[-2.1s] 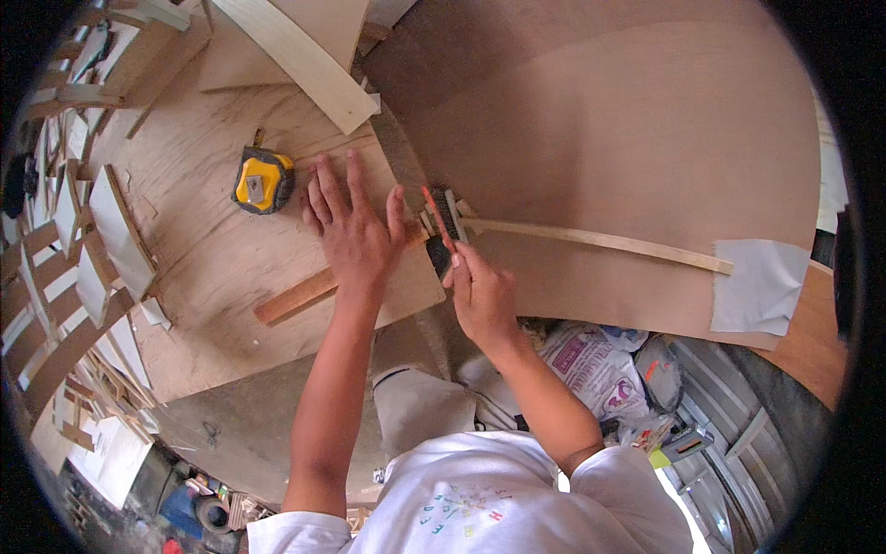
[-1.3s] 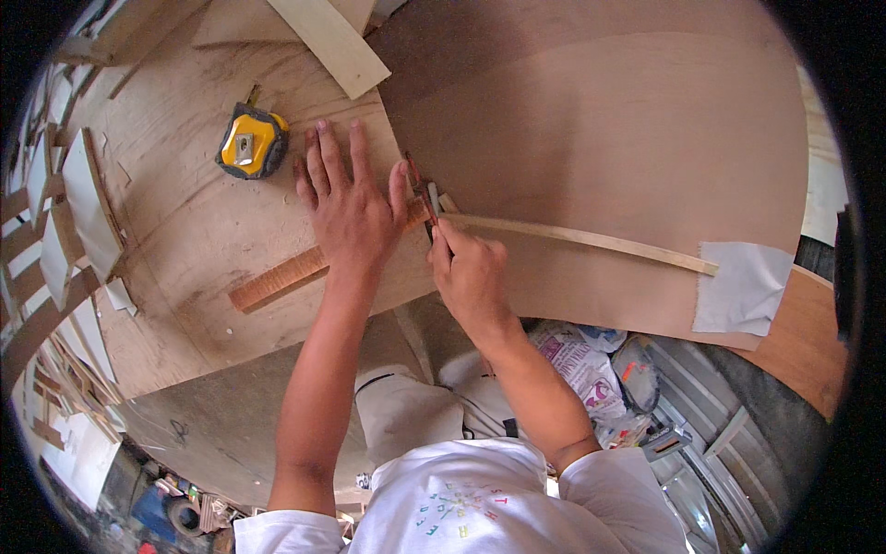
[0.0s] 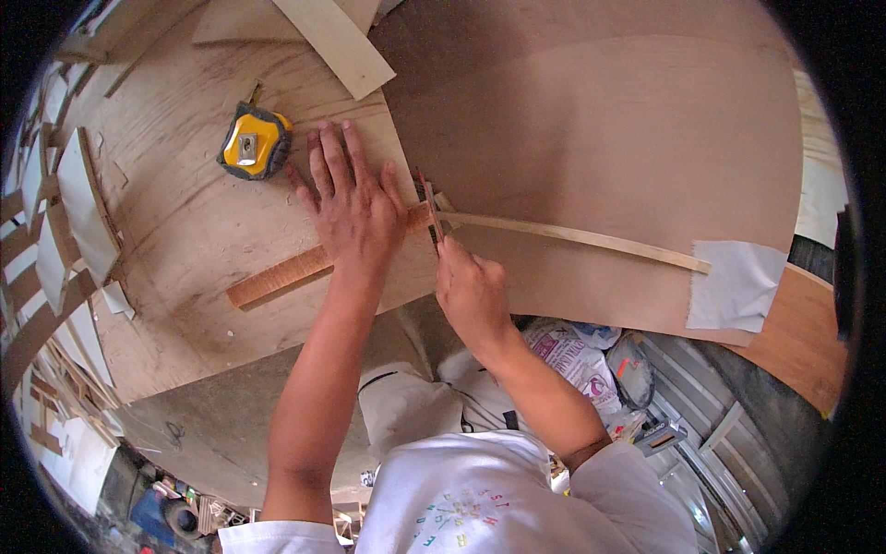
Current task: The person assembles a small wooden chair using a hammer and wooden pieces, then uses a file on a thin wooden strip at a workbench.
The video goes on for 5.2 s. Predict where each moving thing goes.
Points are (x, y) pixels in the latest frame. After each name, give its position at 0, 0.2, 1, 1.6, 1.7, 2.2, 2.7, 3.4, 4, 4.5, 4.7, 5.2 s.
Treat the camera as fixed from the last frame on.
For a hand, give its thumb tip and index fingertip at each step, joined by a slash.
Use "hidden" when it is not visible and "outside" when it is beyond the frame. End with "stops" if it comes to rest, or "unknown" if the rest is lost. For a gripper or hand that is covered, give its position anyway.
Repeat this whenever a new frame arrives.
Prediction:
thin orange hacksaw blade: (432, 211) (428, 203) (427, 181) (428, 173) (428, 171) (429, 178) (428, 175) (424, 173) (423, 174) (431, 188) (433, 190) (427, 181)
left hand: (386, 165)/(347, 124) (387, 166)/(346, 124) (382, 159)/(358, 125) (402, 166)/(377, 124) (405, 163)/(376, 121) (400, 163)/(369, 118) stops
right hand: (442, 249)/(444, 250) (442, 245)/(444, 243) (437, 214)/(439, 215) (443, 210)/(442, 203) (446, 205)/(444, 198) (445, 217)/(444, 204) (440, 216)/(441, 202) (438, 214)/(439, 204) (441, 217)/(441, 207) (447, 228)/(447, 211) (446, 229)/(448, 213) (446, 222)/(448, 209)

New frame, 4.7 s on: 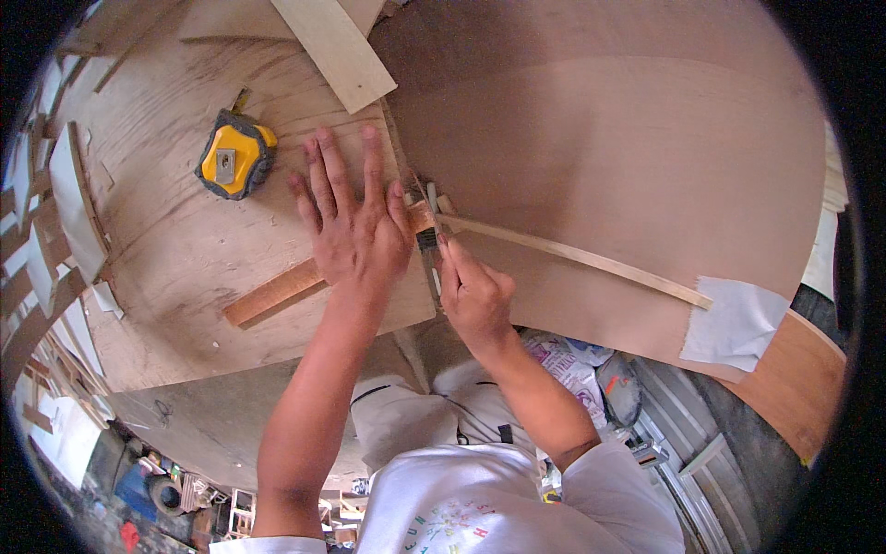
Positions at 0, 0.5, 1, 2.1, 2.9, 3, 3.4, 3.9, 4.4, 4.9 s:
right hand: (441, 254)/(444, 237) (441, 246)/(445, 232) (443, 246)/(442, 235) (450, 256)/(448, 242) (452, 249)/(450, 260) (452, 240)/(453, 251) (452, 240)/(455, 252) (452, 241)/(457, 253) (453, 248)/(458, 258) (458, 250)/(464, 257)

